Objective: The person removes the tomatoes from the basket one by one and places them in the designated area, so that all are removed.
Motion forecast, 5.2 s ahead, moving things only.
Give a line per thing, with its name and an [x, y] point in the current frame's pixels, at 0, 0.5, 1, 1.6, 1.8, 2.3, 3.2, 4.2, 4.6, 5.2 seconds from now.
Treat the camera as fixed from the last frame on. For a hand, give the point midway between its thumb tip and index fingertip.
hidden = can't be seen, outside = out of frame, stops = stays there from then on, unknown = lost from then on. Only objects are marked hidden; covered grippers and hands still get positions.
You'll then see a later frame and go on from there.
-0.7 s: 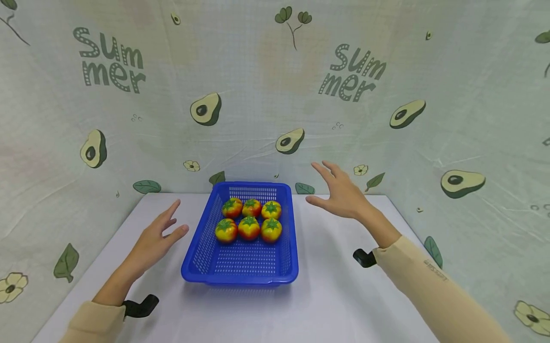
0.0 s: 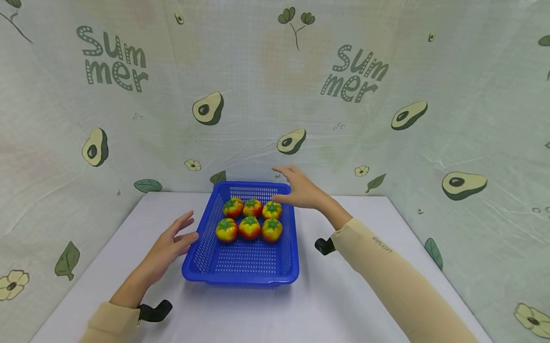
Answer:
yellow-red tomato: [227, 231] [227, 231] [227, 231] [227, 231] [227, 231] [226, 229] [225, 224] [275, 195] [300, 190] [318, 198]
right hand: [272, 184] [246, 191] [229, 205] [224, 219] [223, 222] [221, 229] [220, 226] [273, 196] [300, 191] [320, 198]

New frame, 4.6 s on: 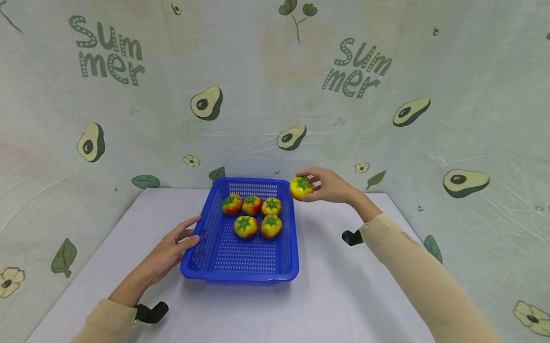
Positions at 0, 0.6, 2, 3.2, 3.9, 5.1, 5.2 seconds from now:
yellow-red tomato: [301, 188] [318, 195] [313, 211] stops
right hand: [301, 188] [320, 195] [315, 211] [316, 209] [315, 194] [260, 201] [257, 202]

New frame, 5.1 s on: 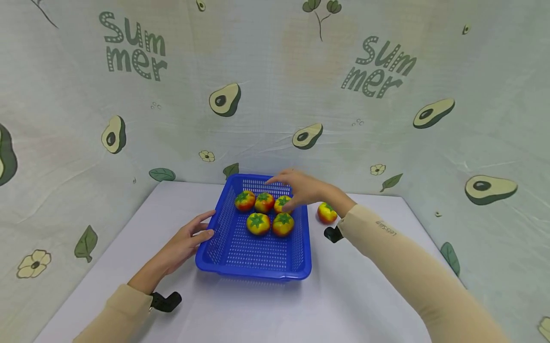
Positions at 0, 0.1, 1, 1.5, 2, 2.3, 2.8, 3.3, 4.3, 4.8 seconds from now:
yellow-red tomato: [258, 224] [258, 224] [258, 224] [256, 224] [254, 225] [255, 222] [257, 210] [272, 195] [335, 186] [352, 193]
right hand: [274, 199] [271, 200] [254, 215] [253, 222] [252, 226] [252, 224] [254, 212] [268, 197] [333, 187] [351, 194]

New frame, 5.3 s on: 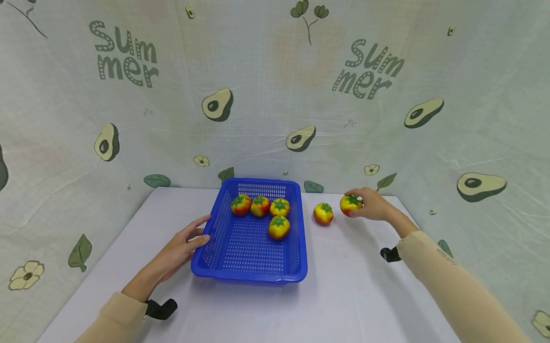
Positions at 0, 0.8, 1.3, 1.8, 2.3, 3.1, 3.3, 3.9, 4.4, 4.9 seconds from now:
yellow-red tomato: [352, 205] [346, 215] stops
right hand: [351, 206] [345, 215] [345, 216] [347, 211] [333, 199] [287, 207] [279, 211] [274, 219] [273, 228] [274, 234]

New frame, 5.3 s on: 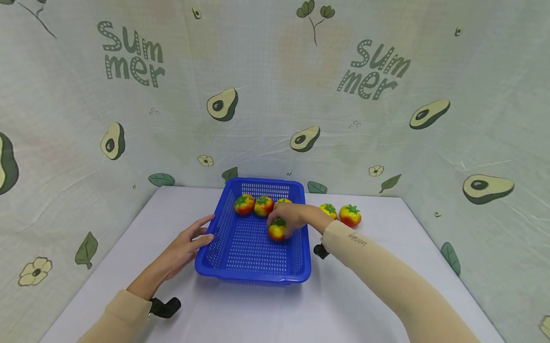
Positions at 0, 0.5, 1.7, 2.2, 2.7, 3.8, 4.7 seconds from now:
yellow-red tomato: [278, 230] [280, 218] [373, 197] [379, 209] [377, 215] stops
right hand: [277, 235] [280, 222] [373, 201] [379, 213] [378, 218] [370, 205] [292, 180]

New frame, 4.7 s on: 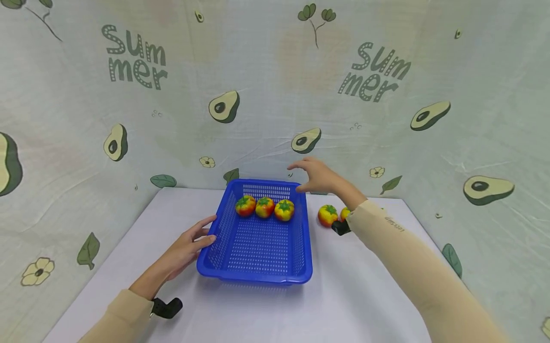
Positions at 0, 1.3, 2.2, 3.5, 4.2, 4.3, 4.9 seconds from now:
yellow-red tomato: [245, 206] [245, 206] [243, 210] [311, 193] [331, 208] [333, 211] [334, 231]
right hand: [294, 181] [242, 205] [239, 210] [309, 195] [332, 210] [334, 213] [334, 235]

